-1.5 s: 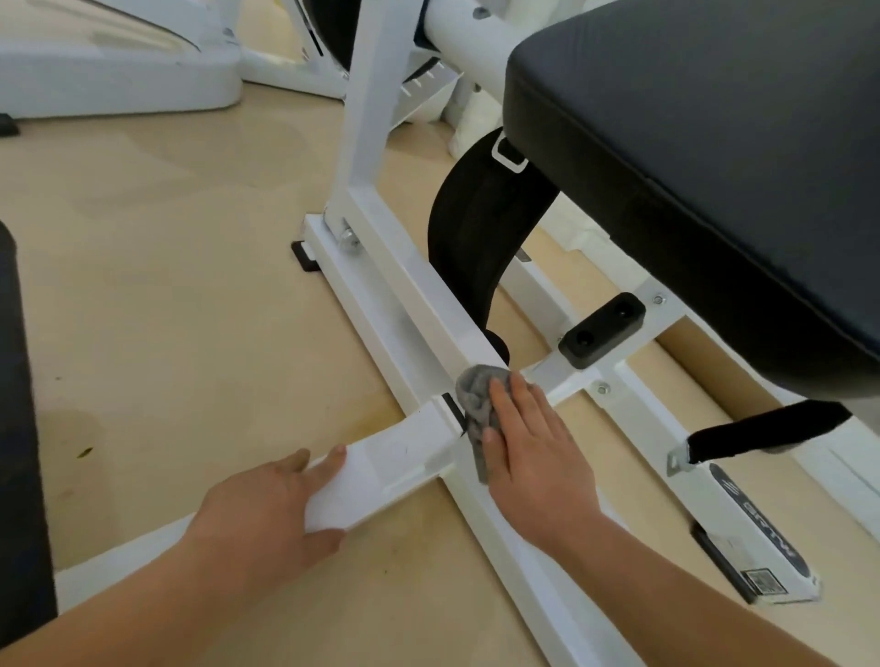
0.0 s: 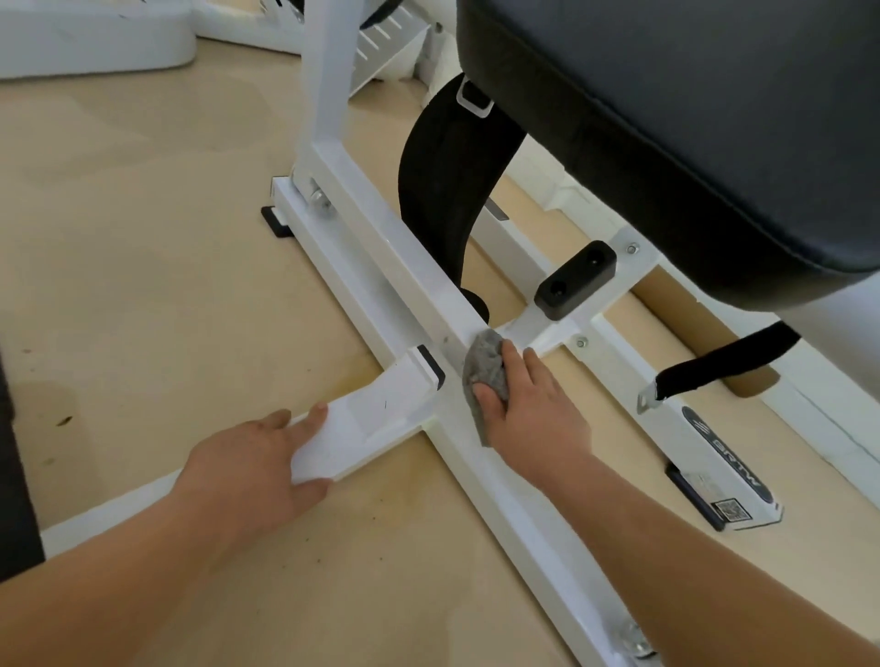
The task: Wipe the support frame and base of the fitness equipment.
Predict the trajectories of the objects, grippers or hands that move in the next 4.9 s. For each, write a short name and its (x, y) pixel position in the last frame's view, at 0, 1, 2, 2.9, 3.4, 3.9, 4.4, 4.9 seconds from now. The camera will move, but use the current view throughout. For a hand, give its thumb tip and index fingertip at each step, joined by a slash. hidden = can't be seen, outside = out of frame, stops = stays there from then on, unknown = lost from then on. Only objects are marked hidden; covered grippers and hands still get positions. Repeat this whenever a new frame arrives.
gray cleaning cloth: (484, 374) (612, 533) (552, 460) (564, 496) (361, 399) (151, 528) (163, 499) (264, 464)
left hand: (338, 473)/(328, 386) (324, 477)/(308, 394) (359, 504)/(344, 418) (324, 512)/(324, 425) (129, 493)/(133, 413) (104, 483)/(130, 415) (97, 484)/(126, 423) (96, 483)/(120, 426)
right hand: (484, 380)/(511, 337) (619, 554)/(642, 503) (560, 489)/(573, 433) (583, 492)/(592, 449) (365, 384)/(380, 337) (144, 555)/(155, 478) (138, 534)/(174, 449) (255, 472)/(294, 413)

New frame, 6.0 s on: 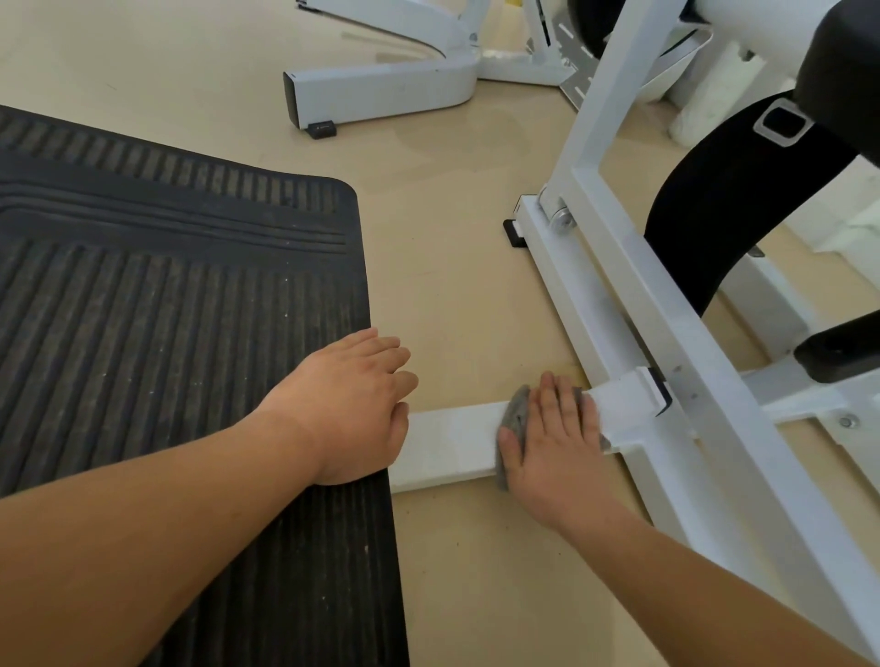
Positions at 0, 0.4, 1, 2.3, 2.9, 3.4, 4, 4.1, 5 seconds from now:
gray cleaning cloth: (517, 426) (507, 431) (487, 441) (503, 433) (543, 416) (561, 534) (512, 473) (501, 478) (668, 402)
right hand: (512, 422)/(538, 379) (461, 427)/(477, 388) (441, 454)/(453, 407) (493, 388)/(504, 414) (502, 401)/(510, 409) (561, 520)/(552, 508) (493, 430)/(550, 450) (504, 448)/(563, 458) (596, 421)/(577, 367)

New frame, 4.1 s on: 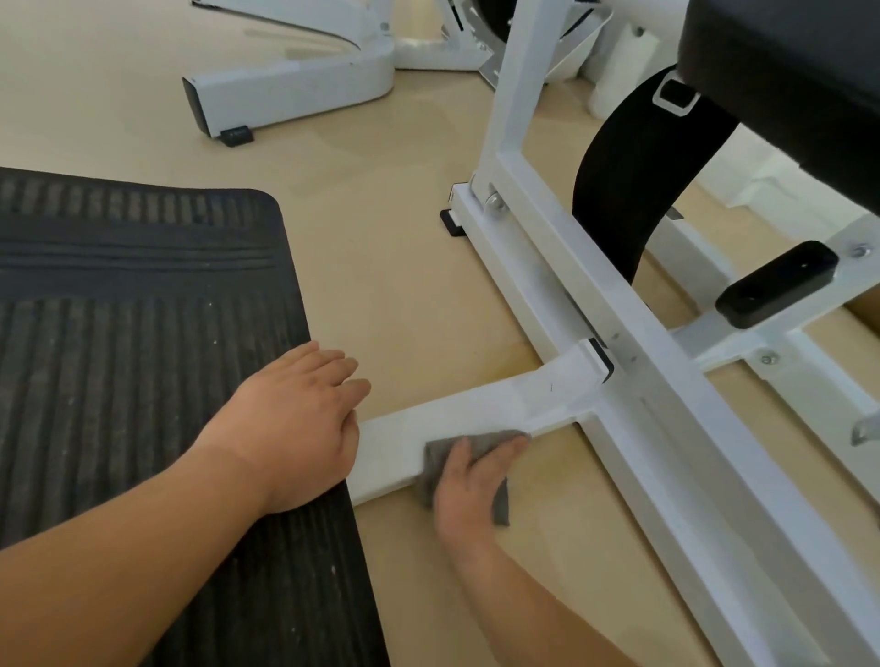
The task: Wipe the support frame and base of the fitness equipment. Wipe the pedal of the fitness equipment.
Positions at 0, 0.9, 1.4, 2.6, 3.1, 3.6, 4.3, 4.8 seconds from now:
gray cleaning cloth: (467, 468) (610, 369) (578, 393) (493, 408) (480, 409) (464, 420) (570, 496) outside
left hand: (359, 403)/(376, 367) (359, 408)/(367, 388) (355, 409)/(363, 392) (357, 404)/(368, 381) (354, 404)/(365, 385) (352, 404)/(367, 382) (411, 425)/(420, 384) (345, 576)/(369, 578)
right hand: (466, 438)/(524, 438) (548, 398)/(524, 348) (492, 391)/(511, 359) (408, 395)/(415, 411) (434, 397)/(436, 395) (425, 449)/(430, 398) (583, 470)/(582, 464) (426, 592)/(395, 549)

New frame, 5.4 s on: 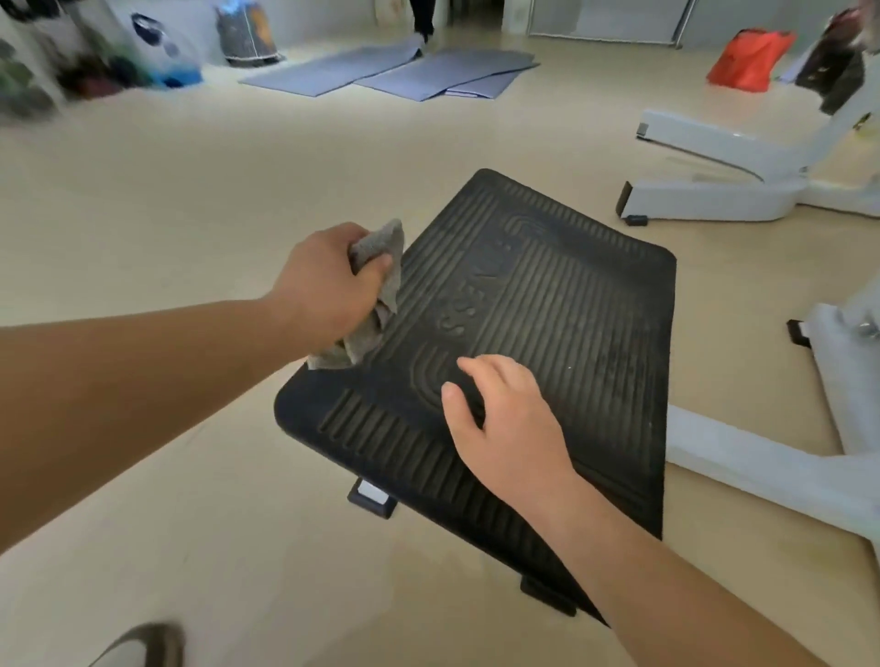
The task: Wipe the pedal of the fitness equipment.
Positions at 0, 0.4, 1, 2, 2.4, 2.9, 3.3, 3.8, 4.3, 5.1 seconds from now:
gray cleaning cloth: (371, 296) (311, 343) (374, 414) (339, 450) (340, 371) (337, 403) (340, 393) (317, 375) (348, 451) (352, 511)
left hand: (382, 252)/(378, 255) (322, 327)/(314, 331) (372, 440)/(401, 421) (333, 482)/(358, 458) (334, 386)/(362, 381) (343, 411)/(358, 391) (338, 400)/(364, 389) (312, 405)/(332, 379) (345, 476)/(357, 451) (355, 502)/(363, 497)
right hand: (451, 386)/(459, 360) (313, 337)/(351, 309) (341, 303)/(380, 282) (335, 301)/(379, 280) (326, 323)/(369, 310) (324, 326)/(367, 310) (327, 327)/(368, 310) (331, 329)/(367, 310) (329, 327)/(366, 309) (364, 365)/(396, 347)

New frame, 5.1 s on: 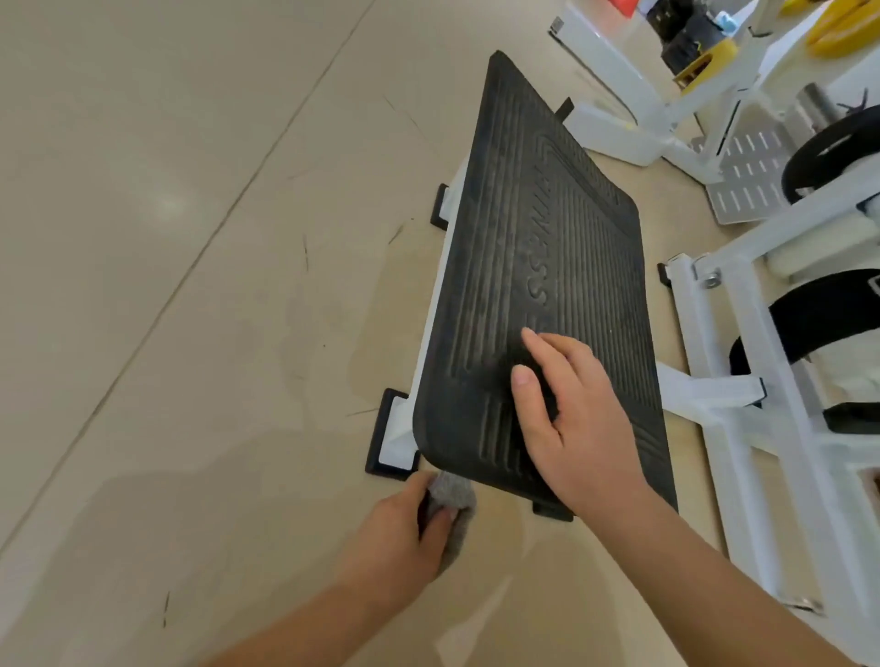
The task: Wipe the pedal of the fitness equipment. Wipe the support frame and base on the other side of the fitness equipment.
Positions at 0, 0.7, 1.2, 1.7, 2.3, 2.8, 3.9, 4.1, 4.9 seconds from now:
gray cleaning cloth: (451, 512) (570, 608) (585, 536) (565, 530) (578, 533) (576, 537) outside outside hidden
left hand: (452, 502)/(457, 494) (568, 602)/(595, 609) (675, 540)/(669, 487) (669, 540)/(673, 487) (671, 540)/(677, 484) (672, 540)/(679, 486) outside outside unknown
right hand: (525, 370)/(525, 335) (573, 585)/(558, 587) (591, 533)/(600, 513) (556, 554)/(571, 525) (569, 535)/(590, 505) (572, 555)/(580, 516) outside outside unknown

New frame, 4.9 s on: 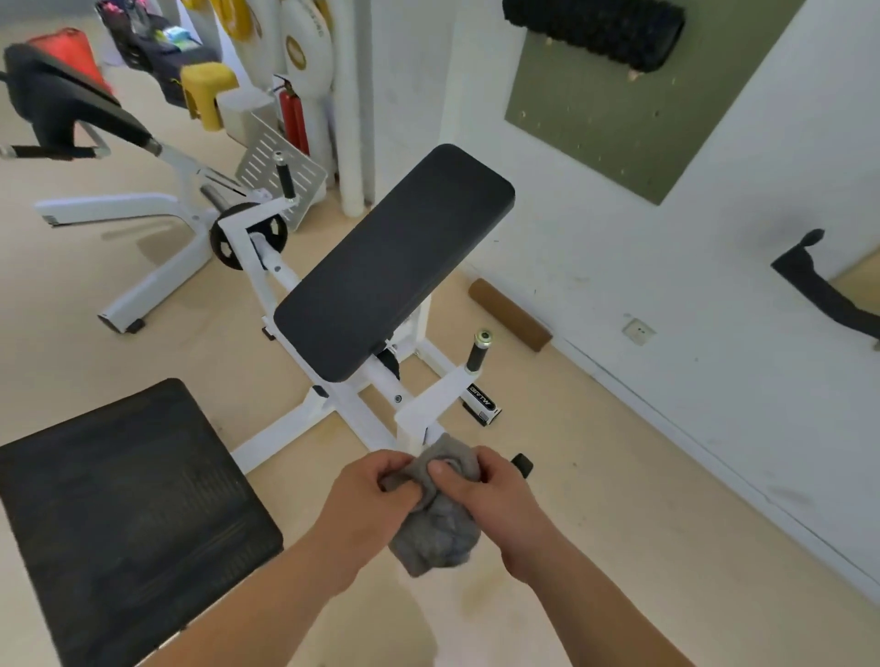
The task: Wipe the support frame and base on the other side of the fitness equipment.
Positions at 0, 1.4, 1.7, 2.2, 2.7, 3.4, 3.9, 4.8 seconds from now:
gray cleaning cloth: (435, 509) (604, 301) (590, 287) (535, 309) (463, 357) (456, 378) stops
left hand: (420, 481)/(428, 468) (583, 297)/(598, 290) (570, 281)/(584, 276) (518, 292)/(524, 305) (445, 345)/(451, 357) (434, 378)/(428, 375) (442, 397)/(420, 388) (447, 400)/(421, 389)
right hand: (431, 467)/(443, 472) (600, 291)/(594, 289) (580, 276)/(583, 278) (518, 307)/(516, 305) (457, 344)/(459, 346) (450, 371)/(436, 362) stops

